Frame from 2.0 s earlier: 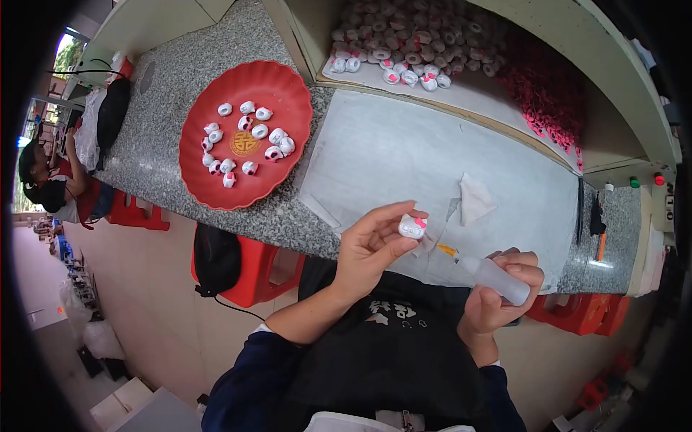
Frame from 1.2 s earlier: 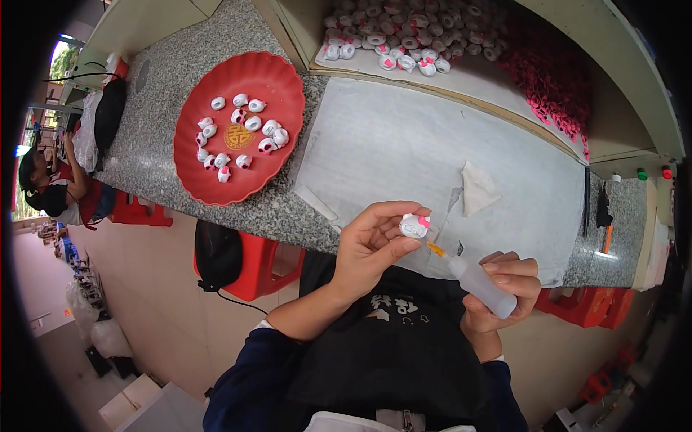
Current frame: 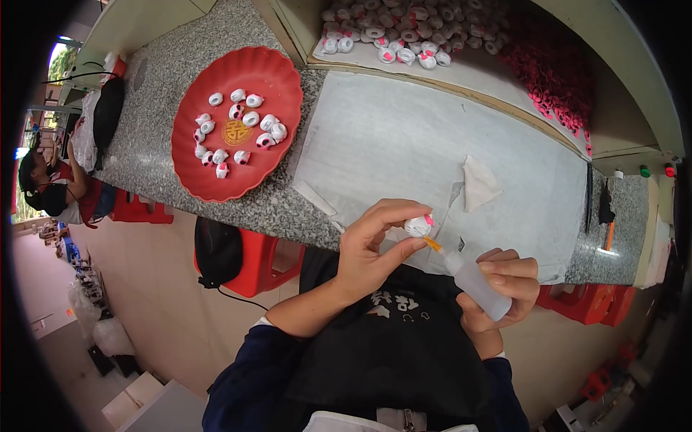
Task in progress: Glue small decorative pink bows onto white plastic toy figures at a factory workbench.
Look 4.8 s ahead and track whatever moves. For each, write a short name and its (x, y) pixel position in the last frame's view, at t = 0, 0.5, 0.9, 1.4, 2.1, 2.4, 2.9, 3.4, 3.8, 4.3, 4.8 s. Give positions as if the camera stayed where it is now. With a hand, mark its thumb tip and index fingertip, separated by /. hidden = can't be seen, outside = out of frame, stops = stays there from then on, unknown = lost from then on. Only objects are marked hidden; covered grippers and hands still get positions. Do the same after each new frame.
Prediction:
translucent glue bottle with orange nozzle: (478, 286) (487, 284) (510, 205) (527, 58) (505, 77) (525, 88) (474, 231) (463, 228) (451, 240) (455, 239) (458, 239)
white toy cat head with pink bow: (418, 225) (421, 224) (363, 186) (357, 192) (365, 195) (368, 197) (410, 212) (413, 222) (413, 232) (421, 232) (422, 232)
tiny pink toy sunglasses: hidden hidden hidden hidden hidden hidden (425, 236) (415, 230) (408, 239) (415, 239) (417, 239)
left hand: (422, 243)/(423, 209) (418, 242)/(421, 204) (371, 201)/(360, 166) (365, 207)/(353, 172) unknown
right hand: (449, 303)/(494, 282) (459, 299)/(502, 278) (499, 208)/(519, 195) (530, 65)/(526, 45) (501, 81)/(504, 72) (508, 85)/(512, 80) (434, 238)/(444, 231) (425, 228)/(434, 220) (411, 252)/(421, 216) (422, 245)/(424, 218) (425, 242)/(424, 218)

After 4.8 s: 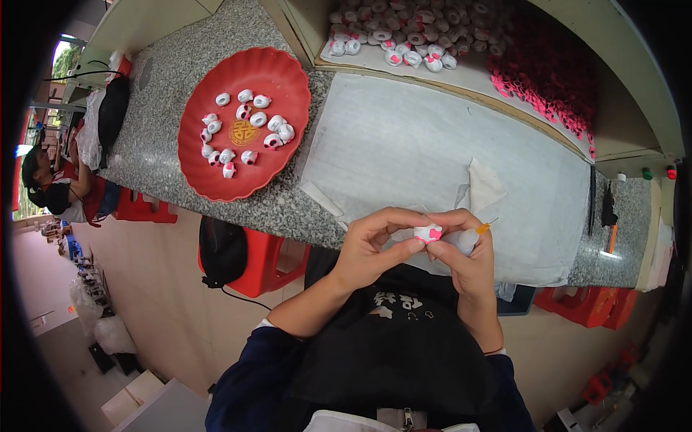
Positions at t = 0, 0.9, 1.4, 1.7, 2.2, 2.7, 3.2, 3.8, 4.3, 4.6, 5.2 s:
translucent glue bottle with orange nozzle: (463, 240) (460, 234) (480, 240) (500, 235) (513, 249) (506, 252) (510, 248) (490, 286) (485, 290) stops
white toy cat head with pink bow: (427, 232) (422, 228) (364, 167) (324, 140) (267, 105) stops
white toy cat head with pink bow: hidden hidden hidden hidden hidden hidden (425, 197) (419, 226) stops
tiny pink toy sunglasses: (423, 240) (419, 236) (360, 173) (322, 145) (267, 108) stops
left hand: (418, 247)/(425, 222) (416, 242)/(422, 219) (359, 180)/(357, 155) (341, 87)/(337, 60) (499, 51)/(507, 46) (485, 64)/(492, 58) (424, 204)/(432, 187) (420, 245)/(416, 208) (422, 247)/(420, 211) (419, 246)/(417, 210) (423, 251)/(421, 213)
right hand: (430, 243)/(430, 219) (428, 241)/(425, 217) (451, 235)/(453, 212) (481, 235)/(489, 209) (508, 256)/(515, 234) (499, 261)/(504, 237) (505, 262)/(515, 229) (465, 300)/(508, 282) (456, 303)/(503, 286) (460, 300)/(504, 287) (454, 304)/(499, 288)

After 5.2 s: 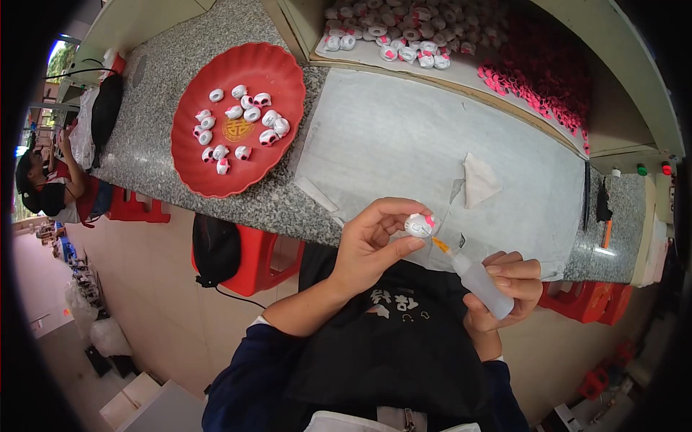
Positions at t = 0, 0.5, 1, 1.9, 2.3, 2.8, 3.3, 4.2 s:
translucent glue bottle with orange nozzle: (483, 285) (484, 285) (509, 169) (496, 209) (480, 242) (474, 236) (462, 242) (465, 245)
white toy cat head with pink bow: (419, 225) (419, 223) (366, 187) (403, 201) (423, 218) (424, 223) (424, 226) (430, 236)
tiny pink toy sunglasses: hidden hidden hidden (475, 187) (432, 236) (428, 229) (423, 233) (427, 243)
left hand: (420, 246)/(418, 207) (417, 240)/(421, 213) (371, 206)/(360, 168) (405, 222)/(399, 184) (416, 232)/(419, 208) (418, 238)/(423, 214) (415, 238)/(423, 215) (418, 247)/(427, 226)
right hand: (453, 299)/(498, 282) (460, 301)/(501, 283) (495, 177)/(505, 155) (475, 193)/(479, 188) (443, 235)/(450, 233) (440, 229)/(446, 227) (432, 240)/(448, 217) (429, 246)/(431, 221)

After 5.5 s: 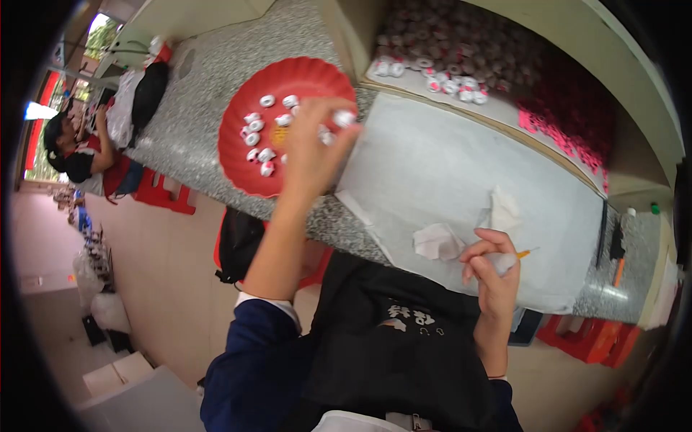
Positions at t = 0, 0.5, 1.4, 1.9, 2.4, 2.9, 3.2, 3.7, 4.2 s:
translucent glue bottle with orange nozzle: (498, 262) (507, 275) (519, 289) (501, 302) (499, 305) (496, 306) (492, 304) (497, 298) (550, 153)
white toy cat head with pink bow: (344, 118) (278, 91) stops
white toy cat head with pink bow: hidden hidden (441, 237) (445, 239) (442, 240) (444, 244) (445, 245) (446, 239) (422, 218)
left hand: (375, 151)/(370, 129) (503, 75)/(502, 72) (436, 250)/(439, 217) (440, 257)/(443, 223) (436, 257)/(439, 223) (440, 262)/(444, 228) (441, 262)/(447, 233) (440, 256)/(446, 225) (415, 232)/(414, 198)
right hand: (474, 259)/(480, 231) (491, 274)/(509, 236) (505, 299)/(534, 280) (472, 318)/(515, 299) (468, 318)/(511, 304) (467, 320)/(509, 306) (465, 317)/(507, 304) (471, 306)/(513, 295) (537, 151)/(543, 140)

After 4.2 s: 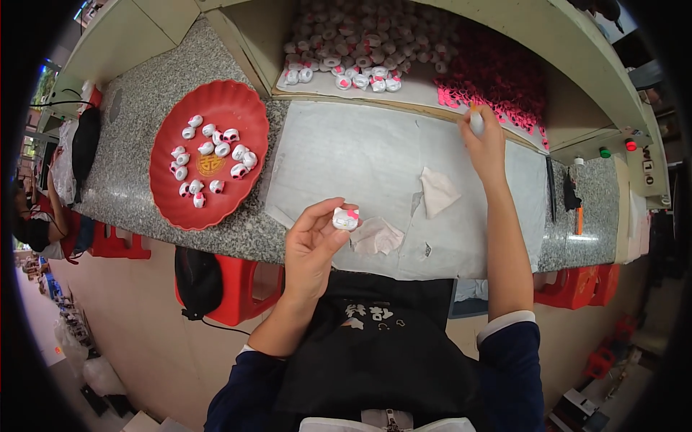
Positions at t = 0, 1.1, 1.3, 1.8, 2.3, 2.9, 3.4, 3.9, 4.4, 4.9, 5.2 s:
translucent glue bottle with orange nozzle: (477, 123) (440, 241) (435, 241) (424, 249) (429, 251) (426, 250) (452, 235) (465, 236) (466, 237) (477, 258) (451, 284)
white toy cat head with pink bow: (346, 218) (386, 234) (389, 239) (383, 240) (390, 250) (388, 248) (287, 163) (217, 124) stops
white toy cat head with pink bow: hidden hidden hidden hidden hidden hidden hidden hidden (428, 111) (371, 229) (373, 231)
left hand: (346, 232)/(338, 199) (382, 245)/(385, 223) (385, 249)/(388, 228) (378, 254)/(382, 229) (383, 261)/(386, 241) (384, 260)/(387, 239) (295, 176)/(284, 156) (426, 75)/(435, 69) (431, 122)/(430, 107) (370, 243)/(364, 213) (372, 247)/(366, 213)
right hand: (463, 125)/(467, 112) (404, 245)/(408, 238) (401, 243)/(405, 238) (389, 259)/(399, 227) (394, 260)/(397, 237) (393, 257)/(393, 237) (427, 233)/(426, 212) (440, 238)/(441, 214) (462, 249)/(466, 214) (469, 263)/(488, 244) (423, 302)/(465, 278)

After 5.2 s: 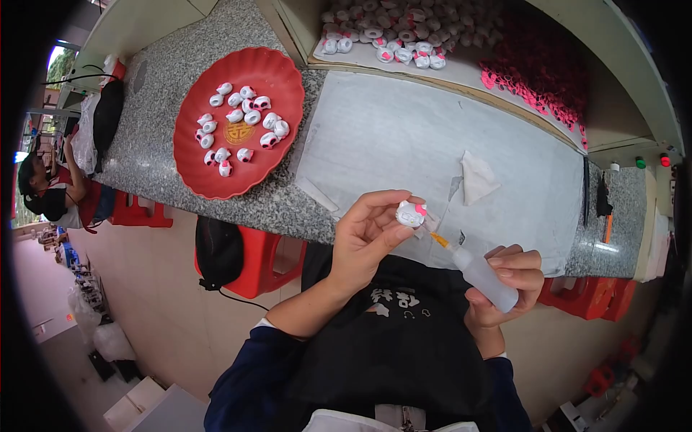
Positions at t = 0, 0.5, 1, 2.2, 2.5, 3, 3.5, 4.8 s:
translucent glue bottle with orange nozzle: (487, 279) (484, 278) (480, 278) (510, 108) (498, 107) (489, 229) (472, 227) (468, 231)
white toy cat head with pink bow: (410, 214) (411, 215) (414, 217) (384, 187) (383, 179) (416, 198) (427, 216) (431, 222)
tiny pink toy sunglasses: hidden hidden hidden hidden (484, 96) (442, 221) (429, 222) (429, 230)
left hand: (408, 230)/(404, 194) (410, 232)/(406, 196) (412, 235)/(411, 199) (380, 202)/(375, 167) (382, 195)/(377, 161) (414, 215)/(411, 183) (421, 231)/(425, 208) (420, 235)/(427, 213)
right hand: (456, 295)/(501, 274) (455, 293)/(499, 275) (450, 292)/(495, 275) (498, 109)/(501, 92) (496, 105)/(498, 95) (450, 222)/(457, 216) (438, 224)/(444, 220) (432, 234)/(437, 210)

